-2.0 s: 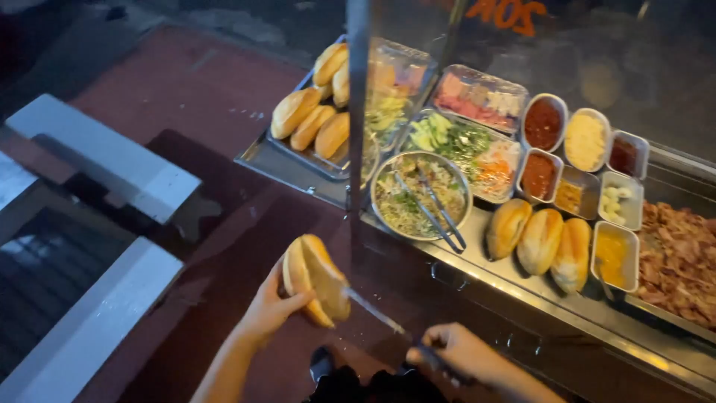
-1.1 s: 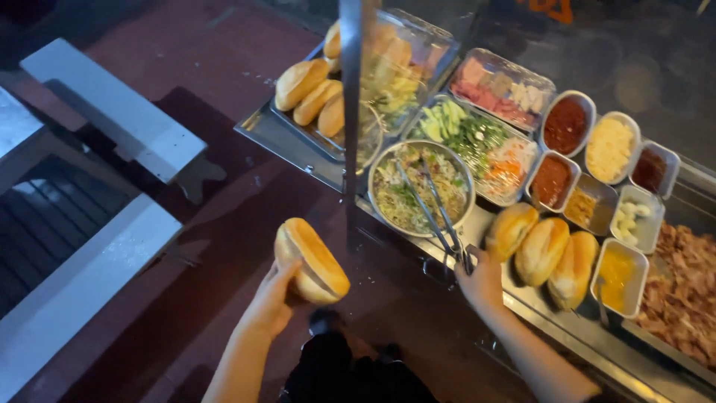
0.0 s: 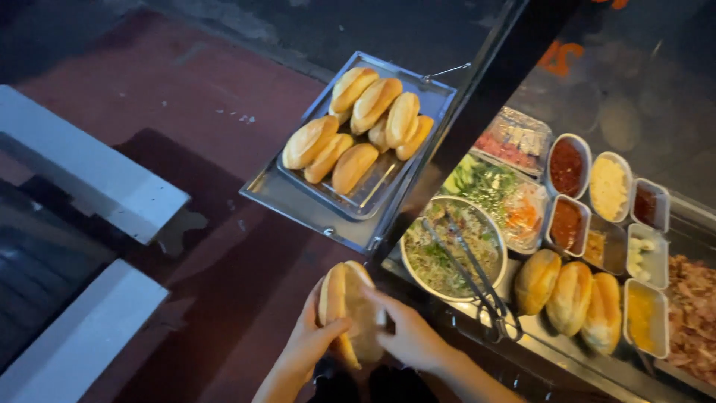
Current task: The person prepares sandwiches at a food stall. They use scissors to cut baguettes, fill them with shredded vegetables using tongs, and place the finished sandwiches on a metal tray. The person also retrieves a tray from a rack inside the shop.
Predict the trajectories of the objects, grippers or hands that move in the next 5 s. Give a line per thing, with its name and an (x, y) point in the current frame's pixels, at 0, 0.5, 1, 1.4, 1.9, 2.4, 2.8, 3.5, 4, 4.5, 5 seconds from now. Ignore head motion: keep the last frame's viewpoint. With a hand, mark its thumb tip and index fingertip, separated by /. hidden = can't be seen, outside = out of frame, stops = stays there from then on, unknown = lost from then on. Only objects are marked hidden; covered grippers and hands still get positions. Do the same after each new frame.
baguette sandwich with shredded vegetables: (350, 312) (356, 312) (364, 321) (357, 329) (356, 326) (365, 330) (360, 336) (368, 331) (373, 331) (390, 329) (449, 264)
metal tongs: (468, 266) (458, 253) (468, 266) (460, 260) (487, 258) (458, 254) (454, 256) (452, 266) (460, 263) (460, 258) (503, 253)
left hand: (349, 322)/(332, 276) (351, 305)/(333, 286) (356, 316)/(340, 300) (350, 325)/(332, 312) (347, 321)/(335, 307) (356, 324)/(346, 309) (351, 330)/(338, 315) (359, 324)/(347, 311) (362, 325)/(355, 309) (378, 329)/(371, 312) (454, 256)/(429, 242)
right hand: (383, 335)/(363, 288) (469, 289)/(482, 261) (477, 302)/(474, 269) (474, 292)/(480, 263) (504, 297)/(506, 266) (469, 287)/(469, 261) (469, 287)/(467, 260) (465, 299)/(468, 267) (475, 291)/(478, 262) (480, 290)/(476, 262) (519, 292)/(519, 267)

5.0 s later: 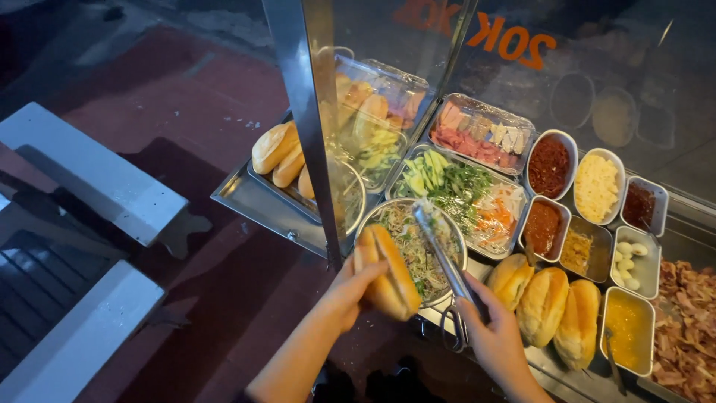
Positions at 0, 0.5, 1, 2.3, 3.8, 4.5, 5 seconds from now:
baguette sandwich with shredded vegetables: (387, 271) (407, 255) (411, 253) (422, 241) (401, 295) (500, 331) (508, 297)
metal tongs: (447, 260) (434, 270) (446, 264) (436, 277) (424, 270) (407, 260) (407, 260)
left hand: (386, 262)/(373, 248) (414, 255)/(382, 221) (410, 254)/(382, 229) (416, 247)/(392, 211) (365, 291)/(392, 278) (515, 333)/(511, 325) (524, 295)/(508, 288)
right hand: (457, 301)/(464, 274) (447, 301)/(448, 275) (455, 302)/(461, 272) (447, 316)/(452, 285) (446, 303)/(425, 293) (519, 361)/(511, 342) (576, 340)/(587, 346)

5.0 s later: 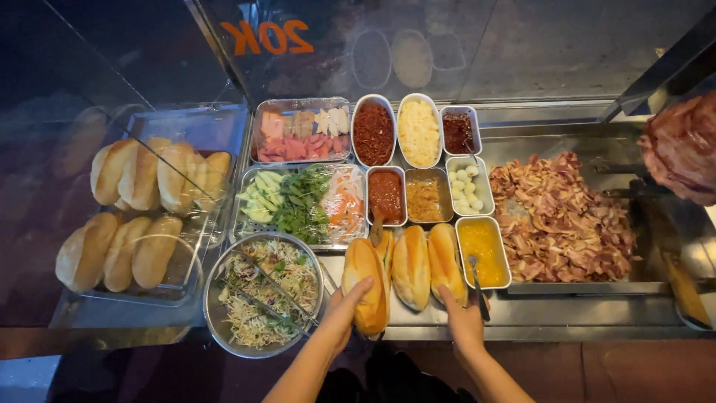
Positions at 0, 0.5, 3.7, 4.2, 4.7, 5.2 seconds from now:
baguette sandwich with shredded vegetables: (366, 287) (376, 266) outside (369, 305) (373, 279) (374, 322)
golden baguette sandwich: (384, 246) hidden outside (382, 320) (379, 296) (376, 271)
golden baguette sandwich: (411, 268) (411, 268) outside (409, 342) (402, 309) (407, 274)
golden baguette sandwich: (446, 264) (444, 279) outside (432, 298) (412, 262) (447, 301)
left hand: (371, 281)/(369, 274) (382, 270)/(370, 258) outside/(417, 389) (360, 309)/(371, 291) (369, 286)/(356, 264) (375, 328)/(358, 311)
right hand: (444, 287)/(460, 283) (439, 289)/(443, 288) outside/(484, 389) (438, 319)/(439, 303) (419, 284)/(418, 268) (449, 321)/(450, 315)

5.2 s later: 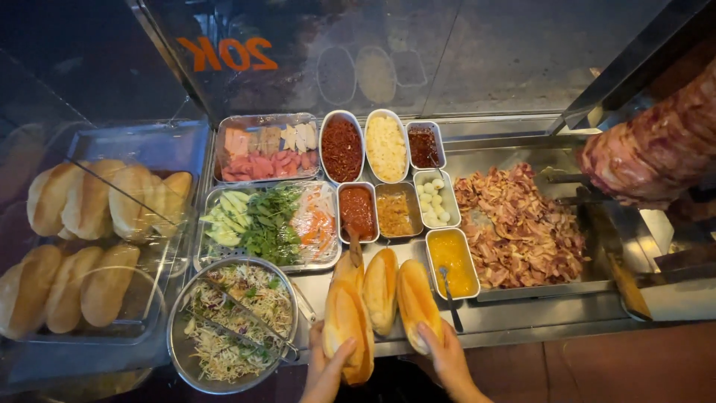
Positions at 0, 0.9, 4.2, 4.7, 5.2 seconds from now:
baguette sandwich with shredded vegetables: (349, 331) (405, 277) (417, 270) stops
black-handled scissors: (310, 315) (310, 315) hidden hidden (315, 368)
golden baguette sandwich: (420, 305) (434, 295) stops
plain golden baguette: hidden hidden (126, 199) (67, 265) outside
left hand: (351, 337)/(333, 321) (407, 276)/(384, 262) (146, 219)/(122, 225) (68, 277)/(60, 269) outside
right hand: (422, 323)/(423, 317) (416, 344)/(412, 344) unknown

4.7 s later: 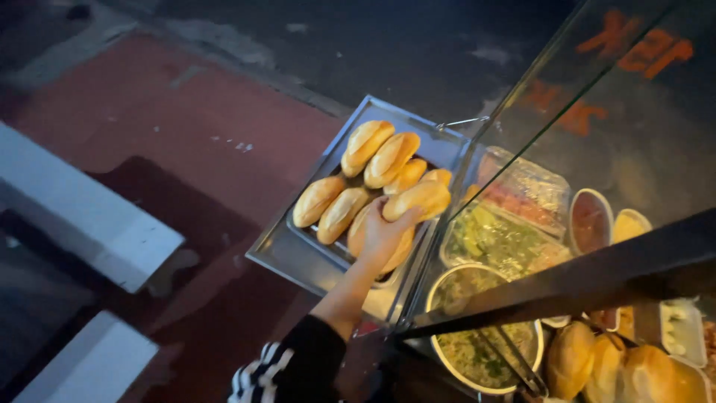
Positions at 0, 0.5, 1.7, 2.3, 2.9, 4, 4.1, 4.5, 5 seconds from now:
black-handled scissors: hidden (519, 400) hidden outside outside outside outside outside (544, 400)
plain golden baguette: (416, 203) (324, 362) outside outside outside outside outside outside outside
left hand: (424, 214)/(396, 201) (276, 354)/(309, 329) outside outside outside outside outside outside outside

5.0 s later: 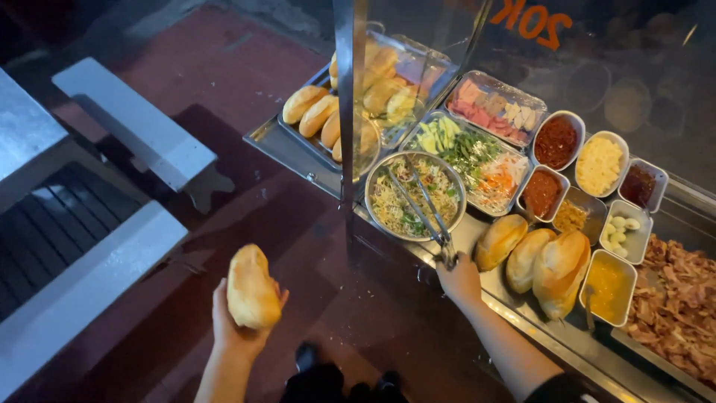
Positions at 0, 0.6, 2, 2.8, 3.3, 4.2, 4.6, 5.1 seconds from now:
black-handled scissors: (446, 250) (415, 233) stops
metal tongs: (421, 201) (421, 201) (421, 201) (421, 201) (421, 201) (421, 194) (414, 220) (429, 211)
plain golden baguette: (253, 287) (305, 253) (320, 251) (322, 253) (327, 249) (306, 253) stops
left hand: (226, 279)/(255, 271) (303, 252)/(291, 230) (281, 258)/(299, 225) (315, 246)/(308, 237) (311, 270)/(307, 238) (302, 243)/(293, 236) (301, 246)/(295, 241) (303, 249)/(300, 246)
right hand: (437, 262)/(451, 262) (306, 278)/(332, 237) (332, 239)/(338, 231) (329, 261)/(333, 223) (342, 271)/(330, 222) (427, 218)/(440, 199) (433, 254)/(437, 223) (444, 247)/(448, 222)

